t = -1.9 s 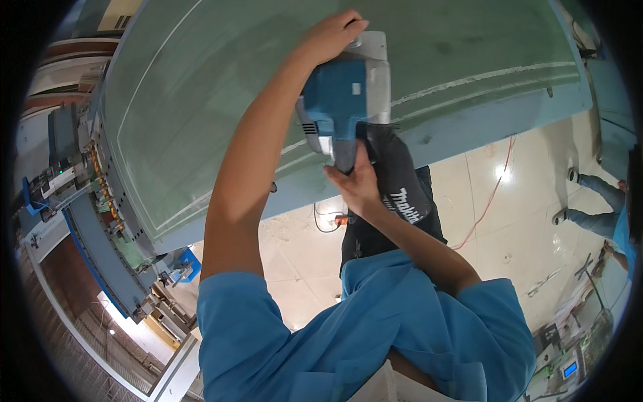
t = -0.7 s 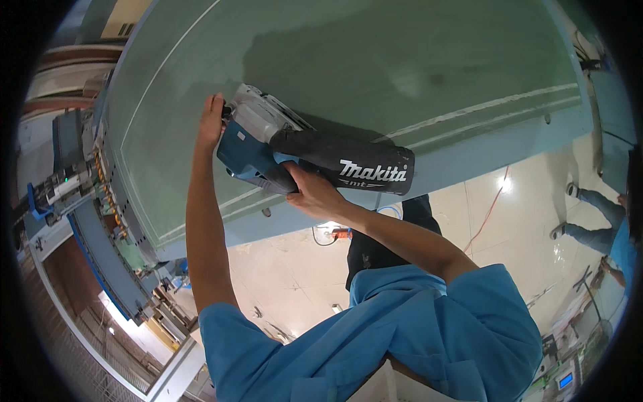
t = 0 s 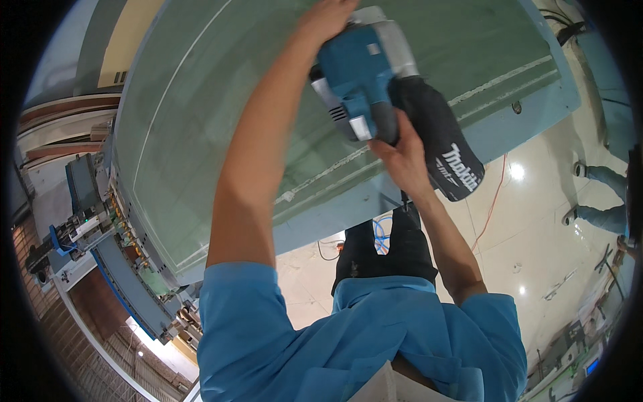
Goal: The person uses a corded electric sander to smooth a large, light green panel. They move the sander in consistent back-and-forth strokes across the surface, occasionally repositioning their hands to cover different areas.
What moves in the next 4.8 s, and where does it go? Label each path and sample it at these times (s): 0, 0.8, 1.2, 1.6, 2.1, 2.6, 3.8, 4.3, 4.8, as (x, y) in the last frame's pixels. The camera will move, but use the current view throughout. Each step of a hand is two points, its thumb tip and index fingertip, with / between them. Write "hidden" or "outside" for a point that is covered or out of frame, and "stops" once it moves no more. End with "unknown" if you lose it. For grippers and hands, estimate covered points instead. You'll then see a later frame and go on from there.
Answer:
blue Makita belt sander with black dust bag: (380, 92) (348, 125) (258, 145) (222, 185) (220, 184) (256, 124) (411, 55) (284, 81) (210, 154)
black power cord: (404, 199) (307, 220) (265, 241) (258, 253) (281, 241) (325, 211) (344, 172) (280, 205) (262, 234)
left hand: outside (367, 29)/(363, 23) (239, 72)/(242, 64) (182, 138)/(187, 136) (169, 161)/(177, 163) (200, 79)/(207, 86) outside (274, 5)/(276, 3) (173, 112)/(177, 107)
right hand: (375, 142)/(382, 112) (311, 173)/(324, 148) (252, 193)/(254, 174) (226, 220)/(220, 196) (229, 219)/(220, 201) (260, 168)/(258, 139) (355, 93)/(370, 76) (260, 137)/(266, 111) (214, 194)/(211, 171)

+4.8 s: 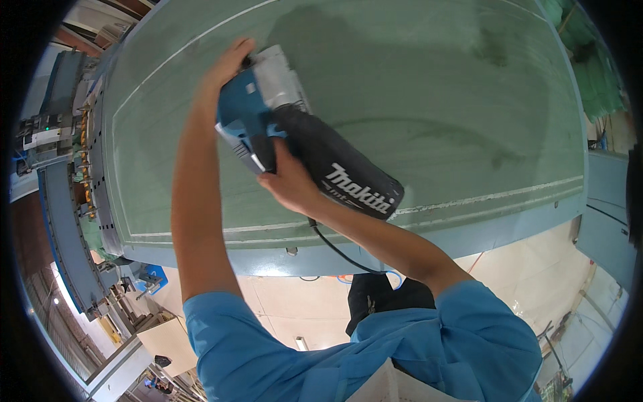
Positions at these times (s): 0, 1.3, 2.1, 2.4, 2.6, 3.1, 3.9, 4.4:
blue Makita belt sander with black dust bag: (273, 119) (439, 60) (429, 45) (332, 45) (271, 67) (211, 102) (405, 32) (497, 53)
black power cord: (344, 255) (402, 208) (380, 209) (349, 197) (324, 208) (320, 235) (392, 192) (429, 188)
left hand: (251, 41)/(250, 40) (228, 176)/(212, 176) (235, 181)/(216, 179) (237, 182)/(218, 180) (239, 182)/(219, 181) (232, 186)/(215, 185) (229, 186)/(212, 184) (234, 181)/(223, 164)
right hand: (262, 173)/(270, 140) (427, 82)/(433, 69) (409, 68)/(417, 60) (320, 76)/(324, 63) (267, 97)/(272, 79) (211, 130)/(212, 115) (401, 51)/(405, 42) (486, 55)/(489, 58)

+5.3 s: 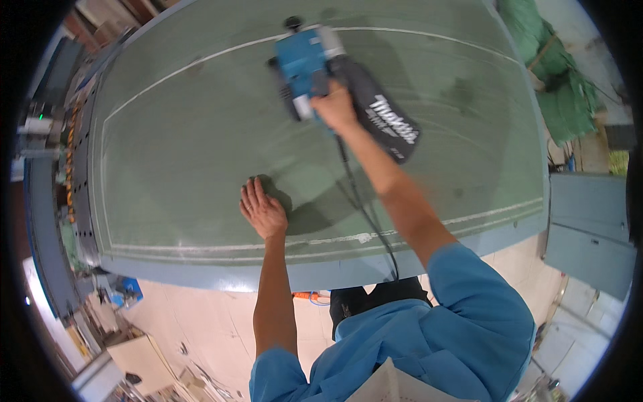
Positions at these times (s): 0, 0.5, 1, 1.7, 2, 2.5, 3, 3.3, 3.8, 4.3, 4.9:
blue Makita belt sander with black dust bag: (320, 76) (260, 94) (317, 42) (451, 41) (481, 56) (495, 83) (410, 51) (327, 56) (295, 88) (428, 79) (503, 119)
black power cord: (364, 211) (361, 238) (353, 193) (414, 174) (426, 182) (439, 196) (404, 185) (364, 190) (395, 197) (423, 204) (467, 205)
left hand: (268, 197)/(255, 178) (265, 197)/(251, 182) (264, 198)/(250, 182) (259, 200)/(246, 185) (257, 200)/(244, 185) (260, 199)/(246, 183) (263, 197)/(249, 181) (263, 197)/(250, 180) (257, 196)/(243, 181) (259, 195)/(246, 180) (451, 265)/(447, 247)
right hand: (315, 99)/(319, 85) (260, 114)/(262, 100) (312, 54)/(318, 44) (443, 36)/(447, 35) (475, 51)/(479, 52) (486, 84)/(489, 83) (395, 62)/(399, 57) (318, 71)/(324, 63) (295, 107)/(300, 91) (424, 92)/(425, 83) (501, 121)/(504, 122)

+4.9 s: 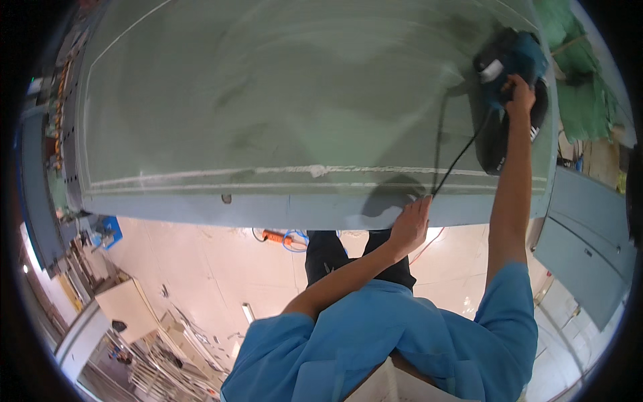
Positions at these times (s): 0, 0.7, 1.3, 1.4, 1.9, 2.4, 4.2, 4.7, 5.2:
blue Makita belt sander with black dust bag: (512, 72) (467, 59) (283, 8) (259, 2) outside outside outside outside outside
black power cord: (457, 159) (315, 209) (255, 171) (255, 156) (282, 103) (341, 103) (288, 125) (321, 88) (392, 97)
left hand: (429, 226)/(427, 204) (216, 267)/(213, 275) (186, 118)/(188, 100) (192, 110)/(193, 90) (207, 45)/(188, 46) (204, 48)/(186, 52) stops
right hand: (510, 74)/(514, 77) (455, 73)/(460, 71) (275, 28)/(284, 15) (256, 21)/(265, 11) outside outside outside outside outside

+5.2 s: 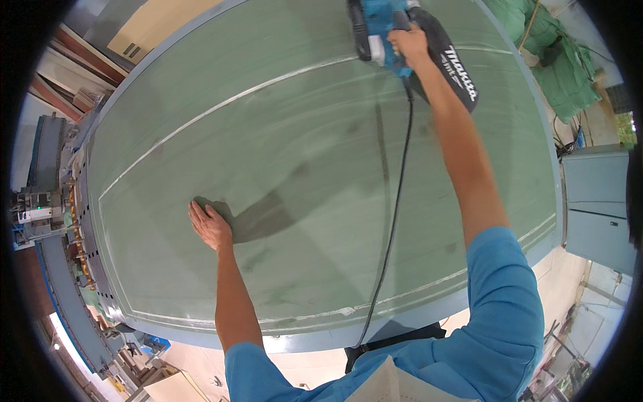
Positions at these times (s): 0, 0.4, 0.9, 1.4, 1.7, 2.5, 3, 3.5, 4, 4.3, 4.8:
blue Makita belt sander with black dust bag: (394, 30) (464, 37) (452, 28) (334, 25) (252, 40) (201, 67) (314, 21) (423, 20) (469, 35) (446, 33) (319, 35)
black power cord: (395, 211) (425, 208) (424, 208) (397, 203) (349, 195) (336, 242) (355, 193) (406, 190) (410, 202) (415, 211) (380, 209)
right hand: (388, 35)/(393, 33) (458, 39)/(461, 42) (443, 30)/(445, 32) (319, 24)/(326, 21) (242, 54)/(247, 48) (201, 75)/(204, 66) (302, 13)/(300, 12) (413, 8)/(413, 7) (461, 34)/(464, 38) (438, 37)/(441, 38) (304, 36)/(309, 33)

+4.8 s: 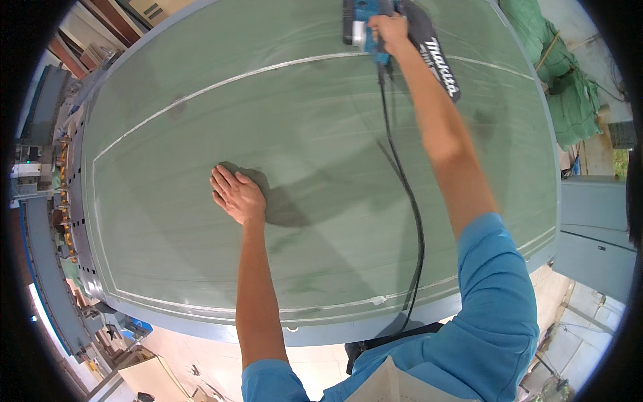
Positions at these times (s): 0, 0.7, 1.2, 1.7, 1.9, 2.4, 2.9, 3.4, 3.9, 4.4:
blue Makita belt sander with black dust bag: (382, 24) (244, 77) (267, 32) (363, 18) (400, 20) (473, 40) (488, 53) (379, 30) (260, 76) (303, 77)
black power cord: (413, 201) (377, 208) (350, 213) (385, 187) (405, 188) (434, 195) (443, 209) (419, 202) (414, 323) (373, 260)
right hand: (368, 21)/(373, 20) (245, 94)/(245, 81) (265, 39)/(270, 32) (352, 9)/(357, 7) (392, 8)/(393, 8) (468, 32)/(469, 36) (482, 60)/(486, 57) (368, 36)/(372, 31) (261, 94)/(264, 81) (304, 95)/(309, 80)

